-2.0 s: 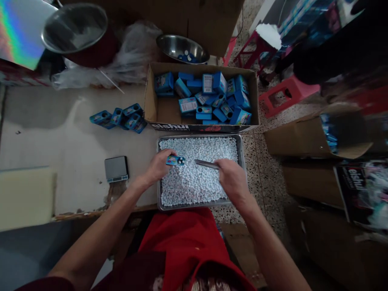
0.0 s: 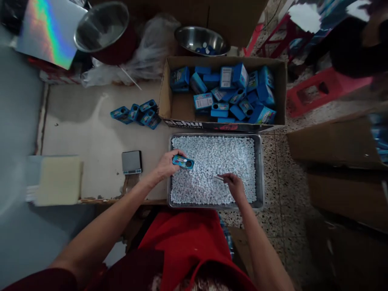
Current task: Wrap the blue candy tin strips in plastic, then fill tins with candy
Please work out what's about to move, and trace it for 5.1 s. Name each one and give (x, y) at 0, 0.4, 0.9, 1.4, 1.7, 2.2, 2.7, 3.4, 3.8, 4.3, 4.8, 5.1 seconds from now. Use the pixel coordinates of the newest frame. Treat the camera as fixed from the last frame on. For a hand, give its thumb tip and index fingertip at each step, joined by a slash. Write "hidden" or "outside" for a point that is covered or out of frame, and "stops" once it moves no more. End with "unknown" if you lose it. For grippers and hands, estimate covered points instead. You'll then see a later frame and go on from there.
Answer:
long narrow metal scoop: (218, 177) (208, 170) (201, 159) (228, 166) (218, 163) (214, 168) (208, 159) (239, 189) (214, 175) (209, 167) (243, 176) (220, 168)
blue candy tin: (183, 162) (184, 163) (174, 155) (149, 134) stops
blue candy tin: hidden hidden hidden hidden hidden (182, 107) (183, 146) (182, 159) (182, 158) (186, 162) (180, 160) (180, 162)
left hand: (178, 167)/(185, 160) (179, 169)/(187, 161) (168, 158)/(169, 151) (152, 125)/(149, 117) (224, 108)/(222, 100) (191, 102)/(191, 104) (193, 138)/(188, 140) (183, 167)/(185, 154) (182, 163)/(181, 153) (186, 166)/(188, 157) (183, 167)/(181, 156) (181, 168)/(180, 157)
right hand: (225, 179)/(222, 178) (224, 172)/(218, 171) (217, 163)/(210, 160) (233, 165)/(230, 166) (220, 164)/(218, 165) (226, 173)/(222, 173) (225, 165)/(220, 164) (245, 190)/(243, 190) (223, 176)/(220, 176) (224, 167)/(218, 166) (251, 179)/(248, 178) (223, 170)/(221, 170)

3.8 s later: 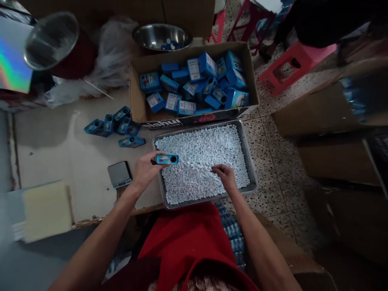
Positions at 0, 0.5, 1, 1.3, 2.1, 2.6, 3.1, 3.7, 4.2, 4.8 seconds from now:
long narrow metal scoop: (204, 168) (193, 161) (230, 163) (210, 161) (190, 160) (216, 163) (191, 164) (194, 153) (219, 168) (211, 165)
blue candy tin: (167, 159) (171, 162) (165, 161) (165, 163) (171, 162) (165, 165) (162, 163) (141, 161) (141, 153) (135, 158)
left hand: (167, 164)/(165, 154) (171, 166)/(171, 156) (168, 168)/(165, 157) (167, 169)/(164, 159) (172, 167)/(171, 159) (165, 171)/(164, 161) (161, 169)/(160, 161) (143, 163)/(139, 157) (147, 156)/(140, 149) (131, 163)/(132, 153)
right hand: (213, 168)/(211, 168) (206, 158)/(201, 159) (238, 164)/(235, 164) (212, 162)/(211, 162) (199, 156)/(193, 158) (224, 163)/(224, 164) (204, 163)/(203, 163) (205, 156)/(203, 156) (222, 168)/(222, 169) (217, 166)/(217, 166)

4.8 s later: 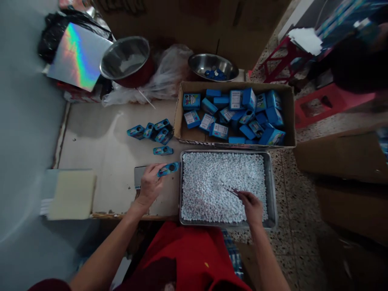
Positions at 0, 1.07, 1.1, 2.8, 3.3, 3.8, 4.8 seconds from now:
long narrow metal scoop: (232, 191) (230, 188) (234, 190) (231, 183) (216, 181) (262, 185) (225, 184)
blue candy tin: (169, 169) (183, 175) (181, 173) (162, 158) stops
blue candy tin: (219, 131) (219, 131) (219, 131) hidden (199, 178) stops
left hand: (164, 174)/(167, 165) (175, 177)/(184, 169) (173, 175)/(180, 168) unknown
right hand: (239, 194)/(238, 192) (245, 196)/(243, 192) (249, 198)/(247, 194) (246, 191)/(243, 187) (224, 184)/(217, 183) (273, 191)/(270, 190) (241, 186)/(236, 185)

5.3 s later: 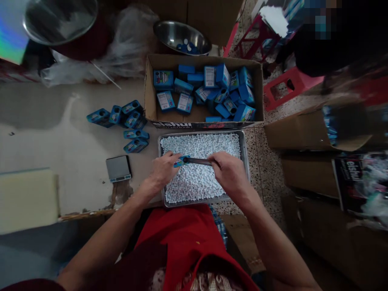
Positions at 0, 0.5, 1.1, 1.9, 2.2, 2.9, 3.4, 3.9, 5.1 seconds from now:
long narrow metal scoop: (199, 161) (201, 163) (203, 164) (229, 170) (217, 168) (203, 163) (212, 167) (214, 163) (218, 169)
blue candy tin: (181, 161) (173, 163) (181, 166) (184, 166) (179, 164) (182, 167) (172, 169) (139, 158) (143, 160)
left hand: (179, 165)/(181, 156) (175, 168)/(174, 158) (179, 169)/(181, 160) (187, 170)/(184, 160) (184, 169)/(180, 159) (180, 171)/(184, 161) (175, 173)/(174, 164) (137, 160)/(132, 154) (179, 157)/(174, 149)

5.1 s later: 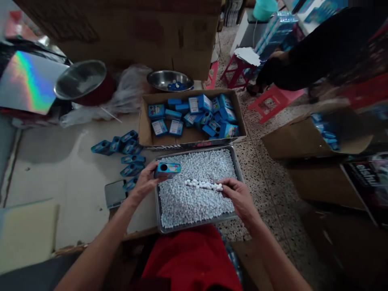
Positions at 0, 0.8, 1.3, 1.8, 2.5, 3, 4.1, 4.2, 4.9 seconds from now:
long narrow metal scoop: (205, 185) (185, 183) (223, 192) (203, 190) (200, 183) (226, 183) (194, 178) (194, 178) (213, 187)
blue candy tin: (168, 169) (181, 182) (174, 173) (177, 184) (181, 183) (172, 176) (175, 180) (177, 180) (171, 182)
left hand: (168, 176)/(165, 170) (178, 188)/(180, 179) (174, 180)/(177, 171) (172, 177)/(180, 178) (175, 186)/(178, 182) (169, 182)/(172, 172) (170, 186)/(177, 177) (170, 186)/(177, 177) (166, 188)/(169, 179)
right hand: (219, 186)/(217, 185) (193, 183)/(186, 184) (230, 193)/(229, 194) (212, 189)/(210, 189) (211, 181)/(205, 182) (237, 186)/(234, 185) (207, 175)/(201, 175) (206, 175)/(199, 175) (216, 187)/(217, 187)

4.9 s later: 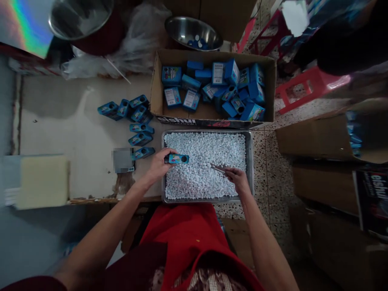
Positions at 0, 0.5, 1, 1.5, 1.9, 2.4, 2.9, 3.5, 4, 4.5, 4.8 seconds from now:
long narrow metal scoop: (221, 170) (198, 157) (236, 168) (204, 159) (204, 162) (210, 156) (199, 156) (224, 177) (208, 168) (206, 156) (209, 159)
blue candy tin: (178, 158) (176, 158) (139, 168) (143, 166) (143, 166) (143, 166) (143, 166) (143, 166) (143, 166) hidden hidden
blue candy tin: (192, 100) (192, 100) (192, 100) (192, 100) (189, 98) (186, 147) (184, 154) (186, 154) (183, 149) (184, 153) (184, 155)
left hand: (174, 163)/(177, 155) (175, 164)/(176, 155) (140, 171)/(135, 166) (186, 102)/(182, 99) (190, 101)/(185, 92) (179, 147)/(183, 142) (183, 156)/(188, 152) (179, 163)/(192, 158) (173, 148)/(182, 145) (178, 155)/(180, 151) (178, 157)/(179, 153)
right hand: (224, 171)/(223, 171) (209, 156)/(203, 155) (246, 170)/(244, 171) (204, 158)/(204, 160) (215, 165)/(211, 164) (227, 160)/(222, 158) (210, 158)/(203, 156) (229, 179)/(227, 179) (220, 171)/(217, 170) (218, 156)/(213, 155) (223, 160)/(220, 158)

